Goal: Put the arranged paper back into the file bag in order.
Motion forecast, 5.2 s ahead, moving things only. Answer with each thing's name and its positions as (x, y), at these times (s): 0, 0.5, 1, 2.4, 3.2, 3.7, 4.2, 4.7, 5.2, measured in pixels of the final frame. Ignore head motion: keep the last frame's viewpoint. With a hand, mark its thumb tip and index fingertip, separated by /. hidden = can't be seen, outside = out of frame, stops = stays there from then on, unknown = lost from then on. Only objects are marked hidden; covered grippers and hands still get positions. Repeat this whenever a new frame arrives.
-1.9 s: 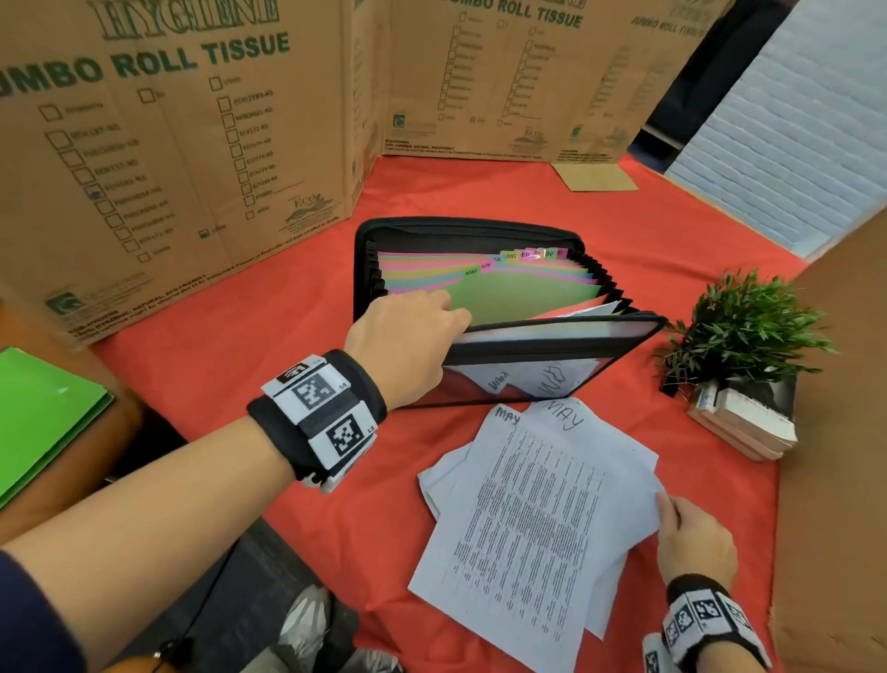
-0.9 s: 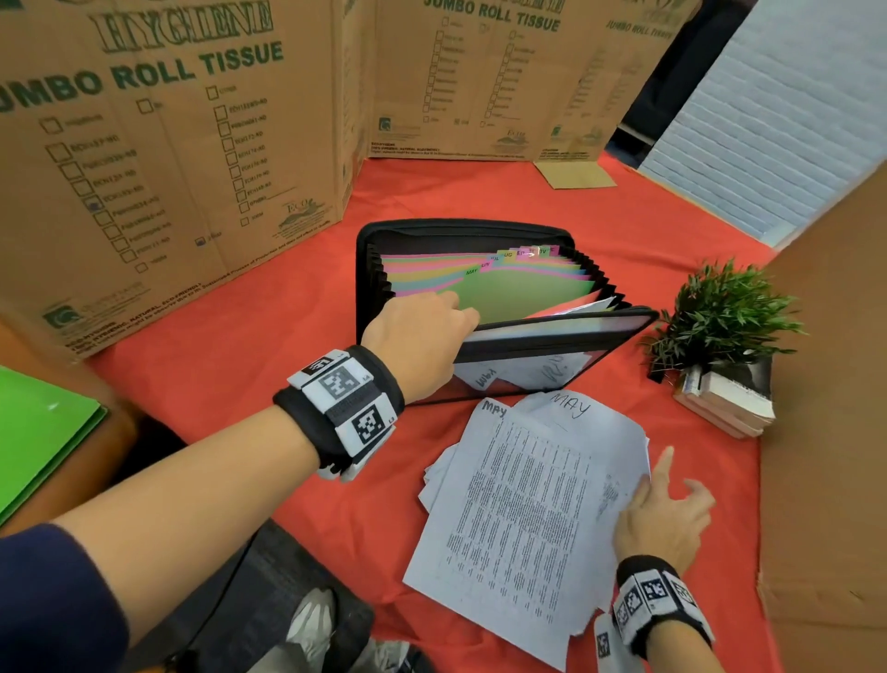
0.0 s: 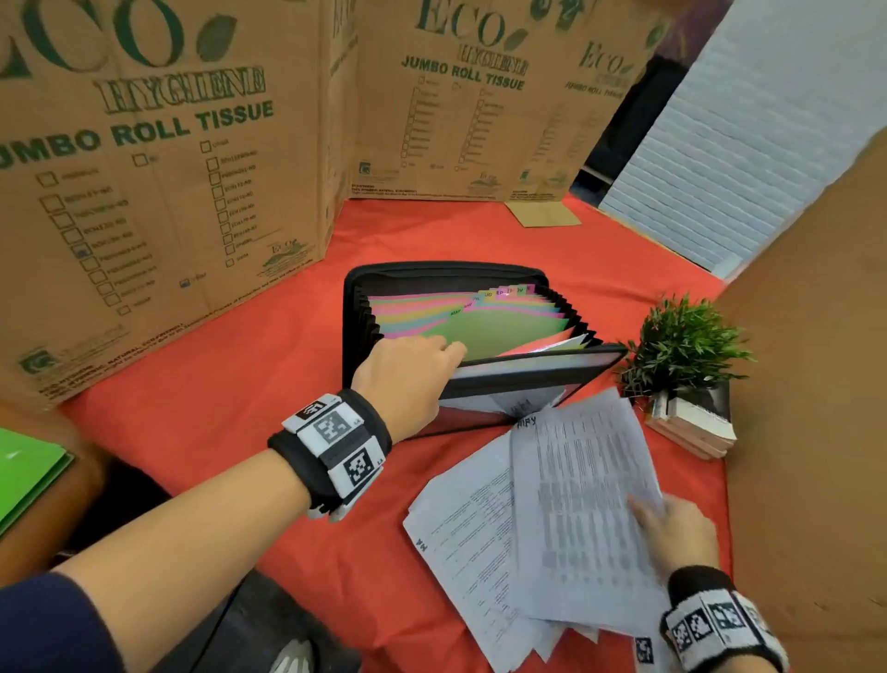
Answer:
printed sheets marked May: (585, 511) (667, 246) (498, 309) hidden hidden hidden hidden hidden hidden
printed sheets marked June: (471, 541) (471, 541) (471, 541) (471, 541) (516, 536) (514, 535) (508, 539) (497, 549) (473, 553)
left hand: (423, 371)/(448, 358) (418, 392)/(434, 397) (412, 391)/(436, 388) (442, 369)/(418, 344) (430, 386)/(424, 364) (436, 377)/(428, 357) (436, 377)/(428, 356) (437, 372)/(427, 349) (437, 370)/(428, 345)
right hand: (634, 503)/(636, 511) (792, 194)/(763, 180) (512, 276)/(495, 280) (530, 339)/(515, 330) (552, 548)/(624, 579) (576, 536)/(600, 531) (562, 540)/(596, 537) (588, 523)/(589, 522) (557, 516)/(562, 504)

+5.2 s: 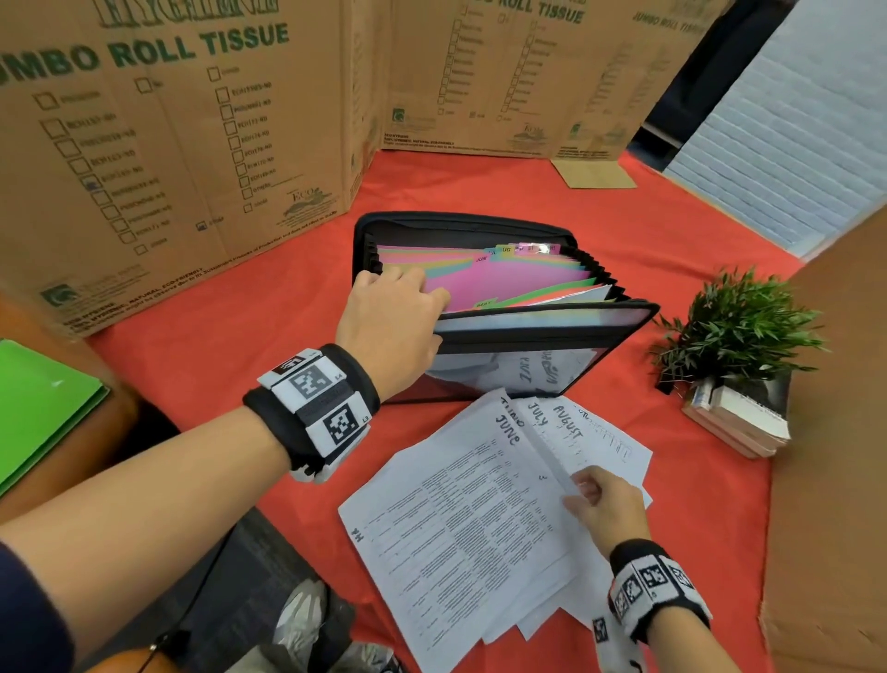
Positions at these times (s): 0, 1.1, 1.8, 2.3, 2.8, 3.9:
black accordion file bag: (496, 308) (490, 304) (483, 302) (480, 322) (472, 316) (480, 303)
printed sheets marked June: (463, 527) (489, 499) (685, 436) (580, 215) (505, 209) hidden
left hand: (442, 330)/(435, 303) (442, 324)/(437, 298) (439, 321)/(443, 302) (435, 328)/(449, 311) (427, 335)/(441, 318) (418, 363)/(425, 343)
right hand: (568, 498)/(574, 487) (570, 506)/(565, 508) (756, 410)/(758, 407) (591, 172)/(568, 181) (492, 181)/(474, 196) (540, 309)/(519, 306)

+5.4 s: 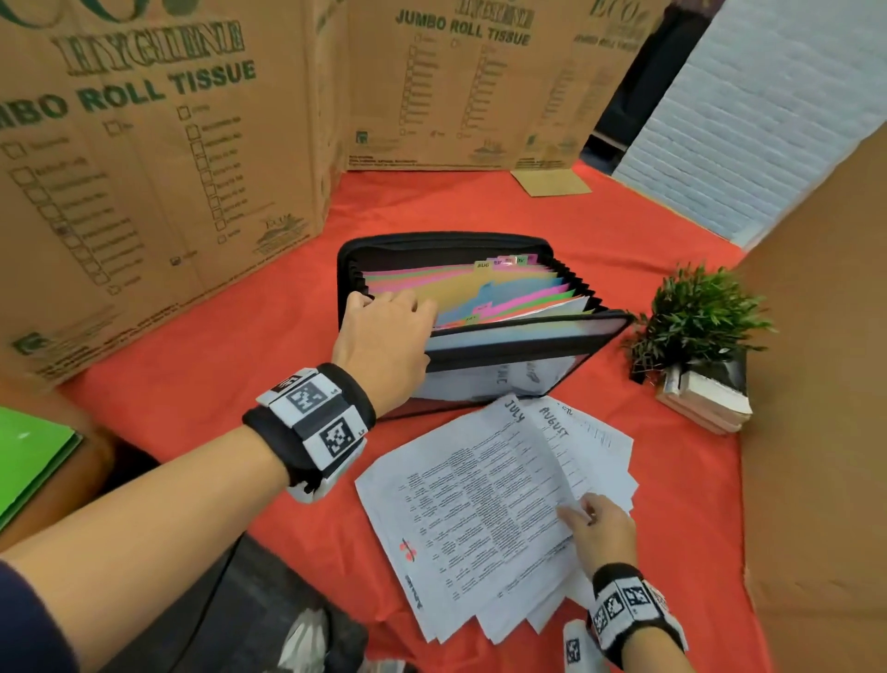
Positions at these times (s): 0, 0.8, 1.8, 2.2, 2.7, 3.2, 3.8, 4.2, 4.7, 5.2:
black accordion file bag: (477, 322) (476, 324) (461, 321) (464, 318) (460, 339) (462, 320) (471, 318) (474, 316) (475, 321) (475, 323)
printed sheets marked July: (468, 511) (452, 527) (708, 299) (582, 190) (436, 279) (459, 307) hidden hidden hidden hidden
printed sheets marked August: (571, 451) (571, 451) (571, 451) (571, 451) (571, 451) (571, 451) (571, 451) (571, 451) (513, 511) (547, 525)
left hand: (425, 346)/(425, 318) (427, 349)/(424, 319) (422, 346)/(436, 324) (417, 356)/(433, 336) (417, 359)/(424, 345) (420, 359)/(432, 333) (456, 360)/(440, 315) (454, 347)/(439, 328) (458, 355)/(443, 324) (462, 361)/(444, 332)
right hand: (563, 507)/(581, 526) (518, 523)/(549, 528) (809, 300)/(788, 255) (603, 188)/(578, 185) (487, 270)/(472, 277) (500, 310)/(491, 299) (530, 322)/(499, 313) (661, 320)/(658, 308) (539, 510)/(602, 560) (630, 528)/(611, 549)

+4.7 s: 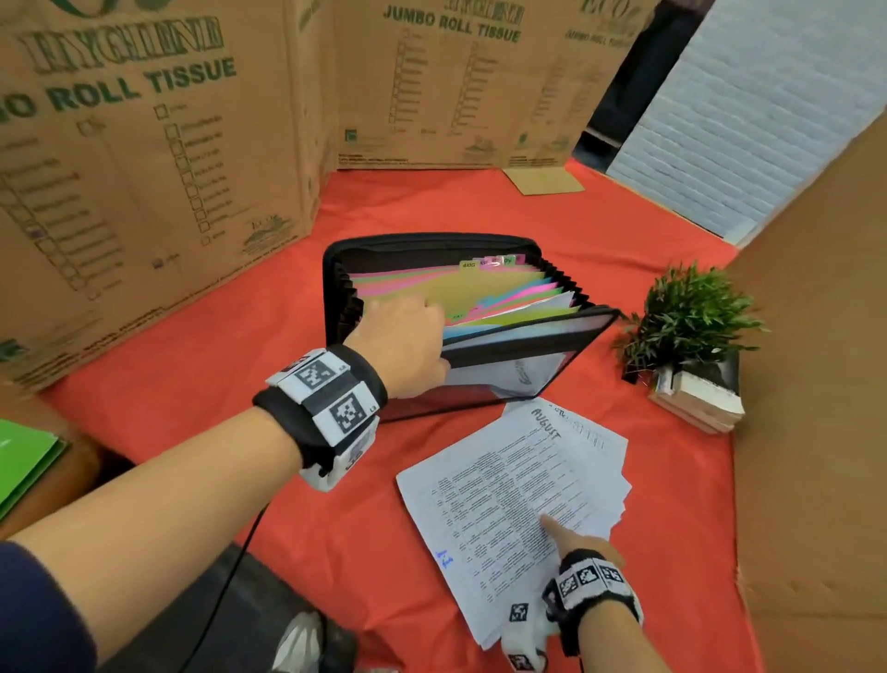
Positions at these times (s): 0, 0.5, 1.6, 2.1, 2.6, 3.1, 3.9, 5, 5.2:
printed sheets marked August: (504, 516) (537, 532) (486, 536) (528, 547) (499, 532) (532, 514) (660, 229) (451, 310) hidden
left hand: (446, 360)/(431, 328) (450, 366)/(432, 337) (448, 372)/(433, 339) (452, 374)/(435, 338) (455, 379)/(439, 344) (448, 369)/(437, 346) (447, 368)/(441, 337) (455, 380)/(426, 346) (456, 386)/(433, 328)
right hand: (531, 513)/(595, 562) (622, 531)/(603, 552) (581, 511)/(591, 545) (640, 530)/(629, 543) (579, 539)/(620, 558) (591, 516)/(590, 532) (725, 195)/(706, 199) (492, 309)/(487, 304) (515, 310)/(492, 310)

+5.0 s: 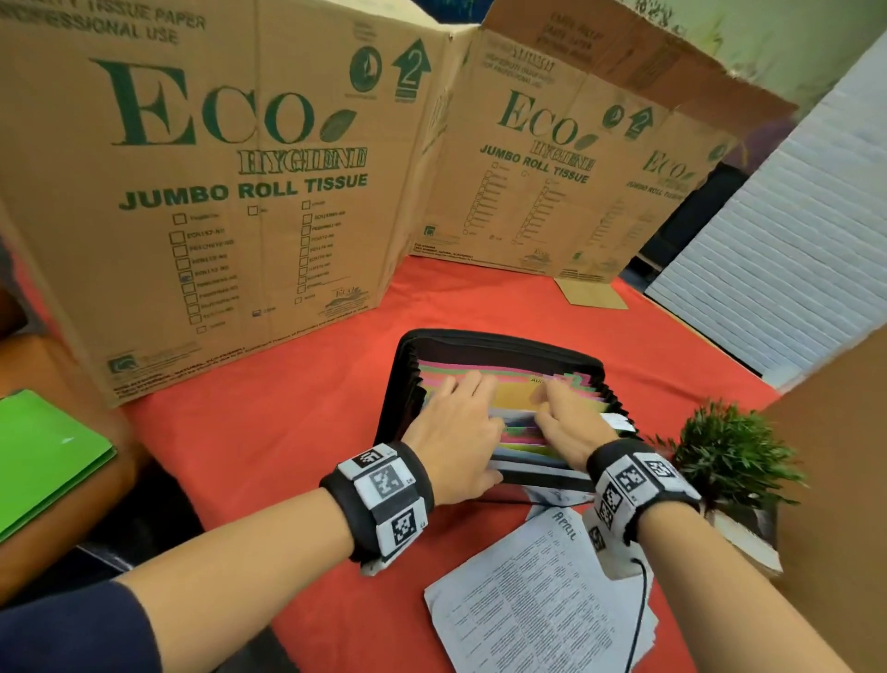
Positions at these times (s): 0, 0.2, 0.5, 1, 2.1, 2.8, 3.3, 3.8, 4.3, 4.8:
printed sheet marked April: (538, 608) (538, 608) (538, 608) (537, 635) (545, 622) (530, 649) (537, 641) (559, 632) (657, 612) (788, 408)
printed sheets marked September: hidden hidden hidden hidden hidden (603, 578) (612, 566) (538, 592) stops
left hand: (505, 476)/(481, 438) (504, 482)/(489, 421) (499, 480)/(487, 428) (500, 475)/(477, 429) (511, 481)/(483, 429) (512, 474)/(486, 429) (514, 473)/(487, 434) (510, 463)/(492, 415) (502, 465)/(472, 405) (511, 467)/(475, 428)
right hand: (542, 414)/(537, 407) (563, 419)/(540, 413) (597, 406)/(578, 386) (555, 610)/outside (609, 654)/outside outside outside (606, 666)/(610, 652) (728, 605)/(720, 600) (795, 398)/(788, 385)

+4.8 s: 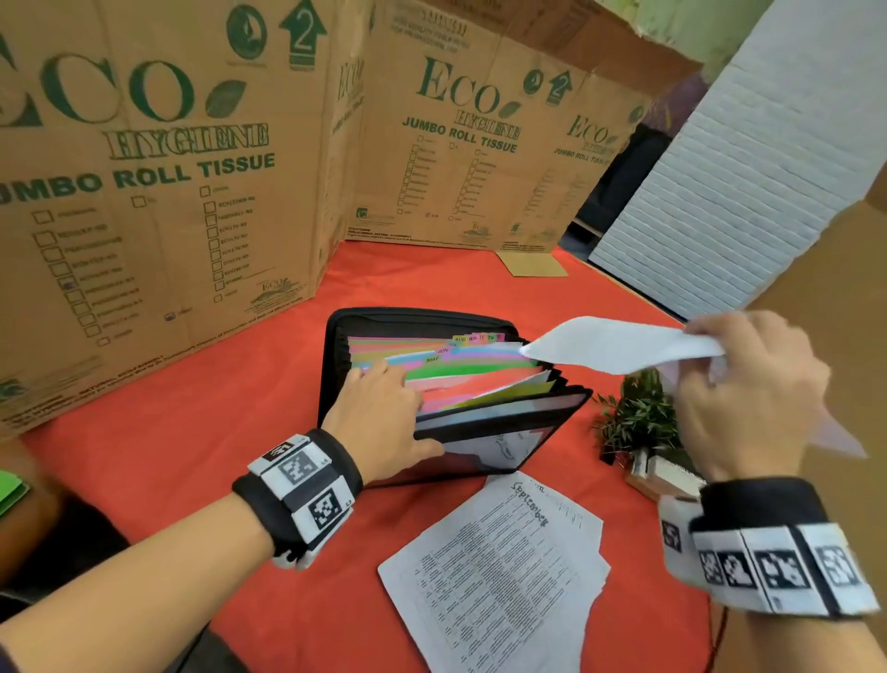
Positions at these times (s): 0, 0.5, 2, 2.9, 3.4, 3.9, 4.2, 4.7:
black accordion file bag: (449, 395) (435, 394) (427, 399) (435, 394) (434, 404) (435, 400) (444, 389) (447, 395)
printed sheet marked April: (665, 354) (517, 325) (487, 317) (507, 300) (453, 346) (435, 363) (445, 394) hidden
left hand: (449, 445)/(412, 410) (453, 467)/(414, 427) (447, 447)/(399, 424) (447, 451)/(402, 424) (431, 421)/(404, 410) (429, 420)/(406, 412) (434, 424)/(405, 395) (448, 431)/(413, 379)
right hand: (698, 344)/(693, 332) (516, 292)/(521, 296) (490, 267)/(481, 282) (515, 246)/(514, 255) (436, 305)/(443, 311) (452, 341)/(431, 337) (472, 382)/(459, 387) (536, 370)/(528, 359)

